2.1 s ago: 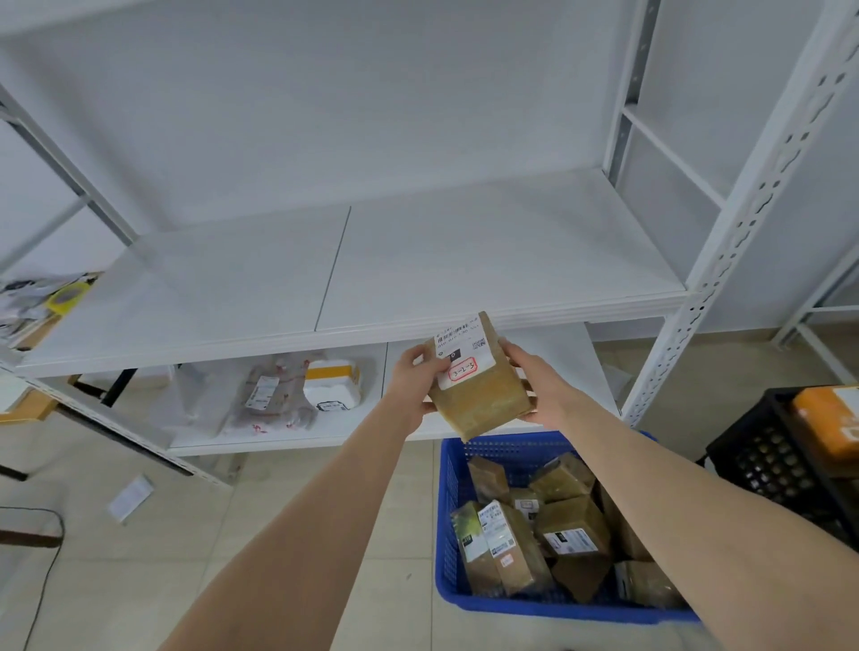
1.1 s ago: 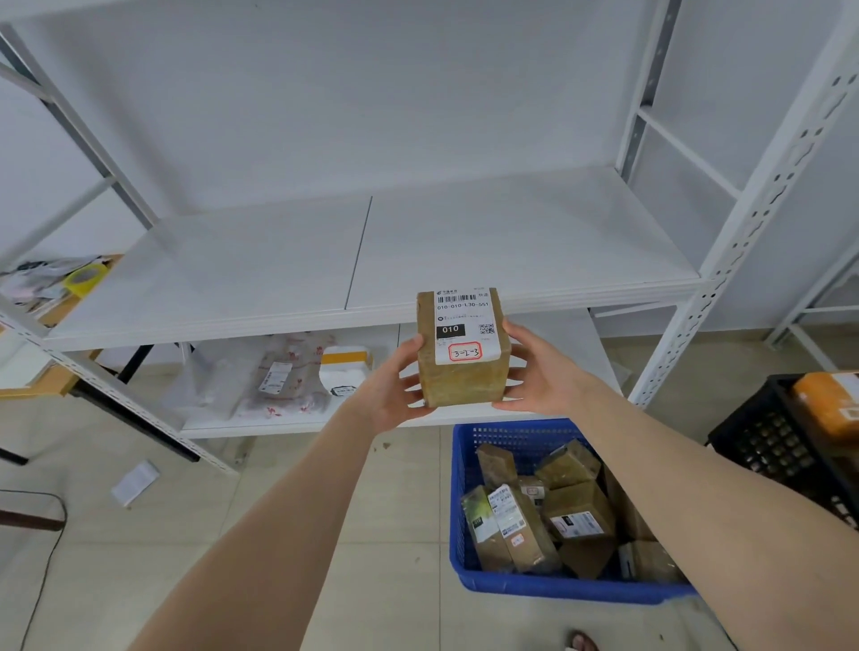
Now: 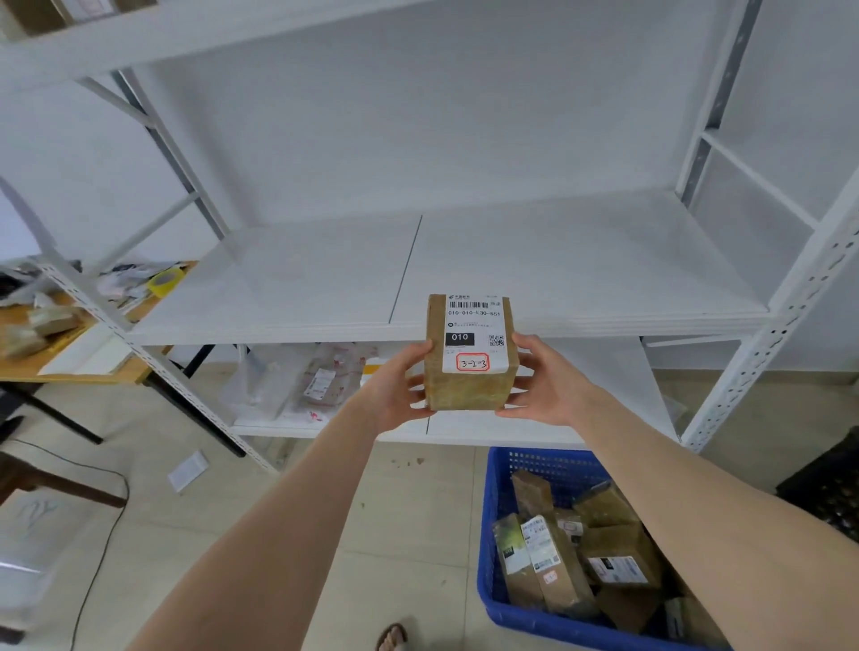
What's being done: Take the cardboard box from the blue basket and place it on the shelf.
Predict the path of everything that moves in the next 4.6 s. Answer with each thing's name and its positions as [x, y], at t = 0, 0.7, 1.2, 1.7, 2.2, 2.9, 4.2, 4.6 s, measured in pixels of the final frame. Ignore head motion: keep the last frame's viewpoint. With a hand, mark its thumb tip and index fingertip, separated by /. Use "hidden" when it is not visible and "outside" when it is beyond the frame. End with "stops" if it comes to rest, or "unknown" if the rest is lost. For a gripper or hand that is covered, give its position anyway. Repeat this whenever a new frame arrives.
small cube-shaped cardboard box: [470, 352] [384, 305] [356, 298] [281, 217] outside outside outside outside
left hand: [439, 348]/[445, 357] [349, 291]/[362, 306] [323, 284]/[336, 299] [237, 214]/[253, 222] outside outside outside outside
right hand: [505, 339]/[494, 354] [396, 298]/[403, 313] [370, 298]/[375, 310] [314, 222]/[313, 228] outside outside outside outside

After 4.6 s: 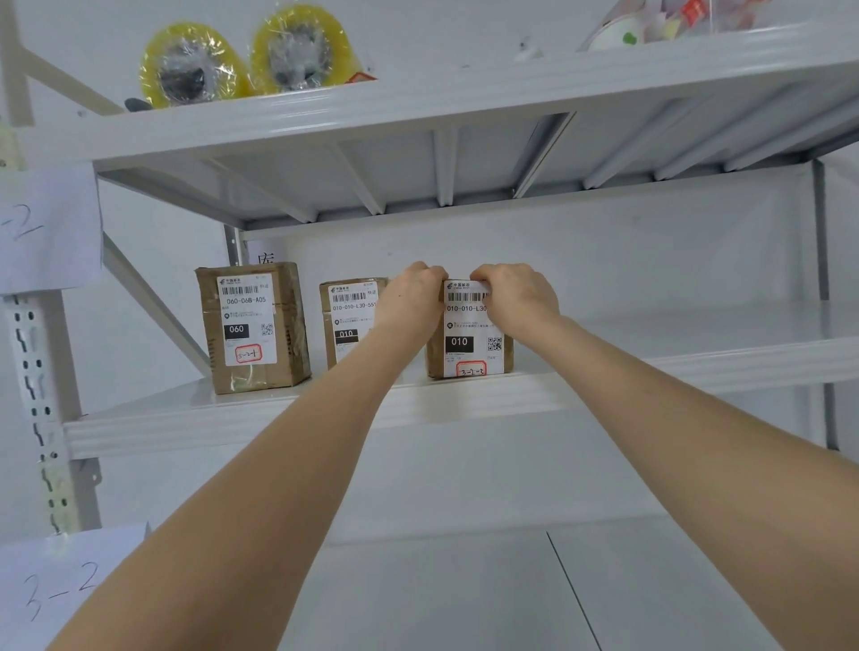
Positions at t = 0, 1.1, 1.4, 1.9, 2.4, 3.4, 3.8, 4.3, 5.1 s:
left hand: [433, 291]/[440, 274] [430, 295]/[437, 282] [430, 295]/[435, 283] [437, 306]/[437, 270] [559, 337]/[572, 298] outside outside outside outside
right hand: [497, 288]/[471, 273] [491, 292]/[469, 284] [491, 294]/[468, 285] [486, 306]/[479, 266] [618, 353]/[615, 306] outside outside outside outside

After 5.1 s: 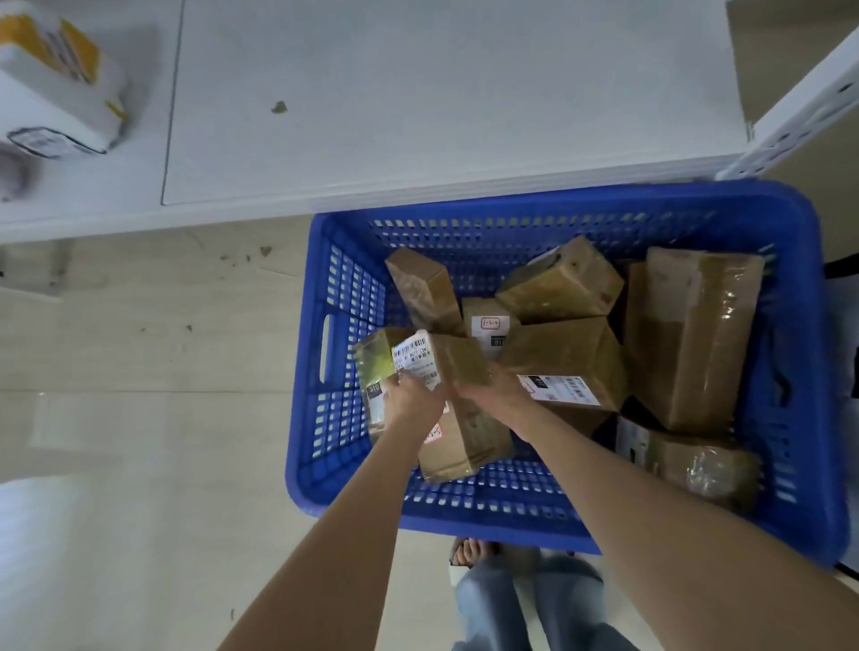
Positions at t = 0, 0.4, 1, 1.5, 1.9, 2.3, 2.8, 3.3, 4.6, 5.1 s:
tall narrow cardboard box: [452, 404] [481, 401] [352, 67] hidden hidden hidden hidden hidden hidden hidden
left hand: [446, 382]/[411, 376] [453, 372]/[450, 370] outside/[293, 5] unknown
right hand: [441, 382]/[459, 373] [481, 365]/[479, 371] outside unknown

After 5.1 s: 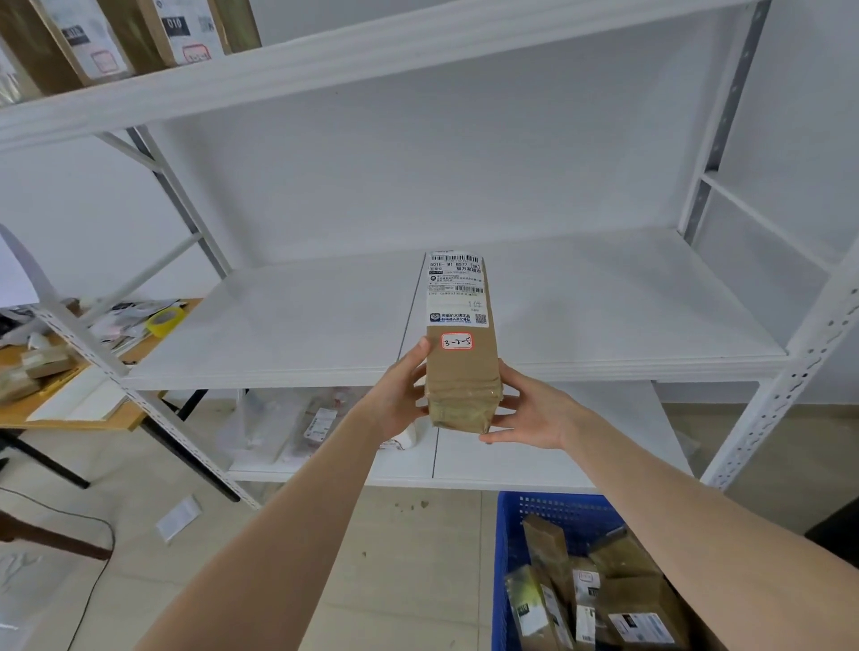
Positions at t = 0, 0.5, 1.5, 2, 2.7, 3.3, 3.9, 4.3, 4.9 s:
tall narrow cardboard box: [462, 341] [375, 300] [285, 104] outside outside outside outside outside outside
left hand: [436, 336]/[454, 348] [348, 305]/[372, 312] [256, 146]/[280, 121] outside outside outside outside outside outside
right hand: [486, 365]/[477, 377] [391, 330]/[395, 335] [318, 130]/[343, 142] outside outside outside outside outside outside

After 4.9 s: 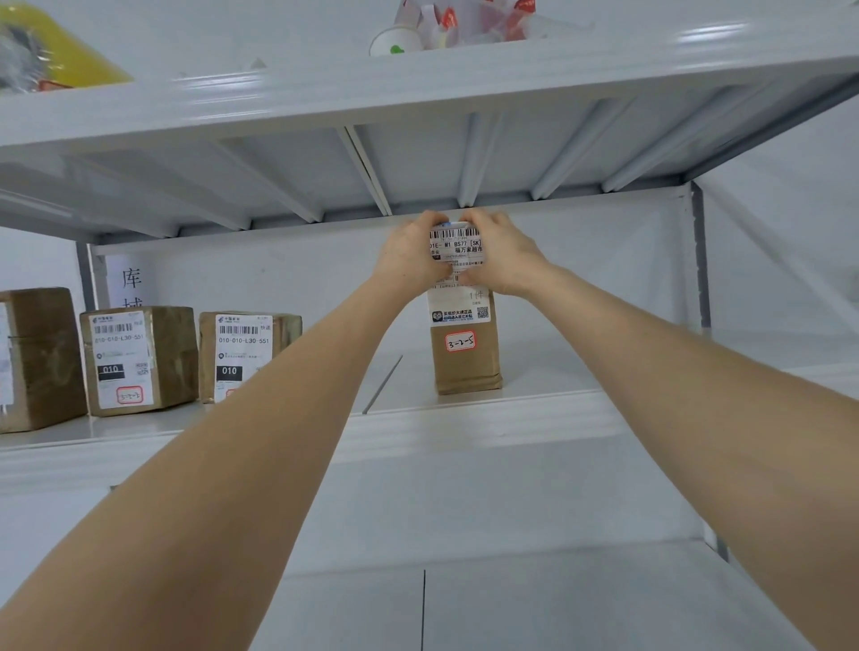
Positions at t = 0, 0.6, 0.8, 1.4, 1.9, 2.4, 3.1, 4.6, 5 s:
tall narrow cardboard box: [463, 307] [460, 308] [460, 309] [459, 307] [456, 303] [451, 305] [449, 304] [487, 356] hidden
left hand: [444, 264]/[442, 218] [441, 270]/[441, 228] [441, 271]/[440, 232] [440, 270]/[440, 229] [439, 267]/[431, 220] [432, 273]/[421, 223] [426, 272]/[408, 228] outside/[651, 620] outside
right hand: [459, 276]/[459, 220] [459, 278]/[458, 231] [455, 279]/[457, 233] [460, 277]/[459, 224] [454, 272]/[466, 218] [459, 293]/[475, 238] [456, 302]/[473, 254] outside/[725, 639] outside

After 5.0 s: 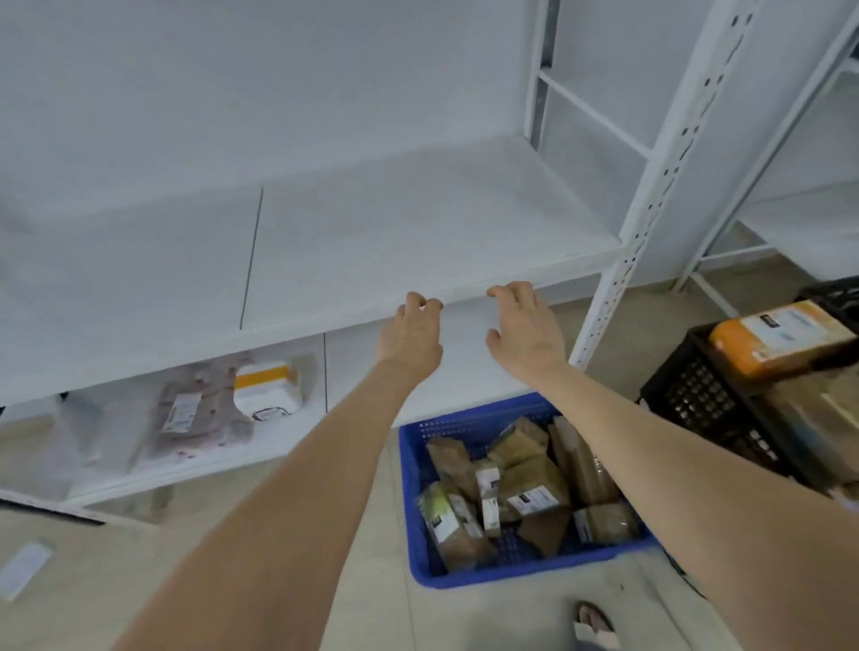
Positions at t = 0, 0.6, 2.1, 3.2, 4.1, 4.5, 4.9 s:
large cardboard box with a slit: [533, 489] [533, 489] [495, 411] [455, 366] [360, 286] [342, 238] [340, 66]
left hand: [425, 339]/[433, 302] [544, 437]/[530, 422] [461, 383]/[473, 402] [441, 365]/[425, 351] [357, 306]/[330, 305] [327, 273]/[303, 254] [306, 117]/[270, 83]
right hand: [496, 328]/[492, 288] [574, 433]/[576, 401] [522, 425]/[528, 385] [495, 321]/[537, 299] [373, 293]/[385, 304] [366, 246]/[377, 250] [375, 74]/[388, 80]

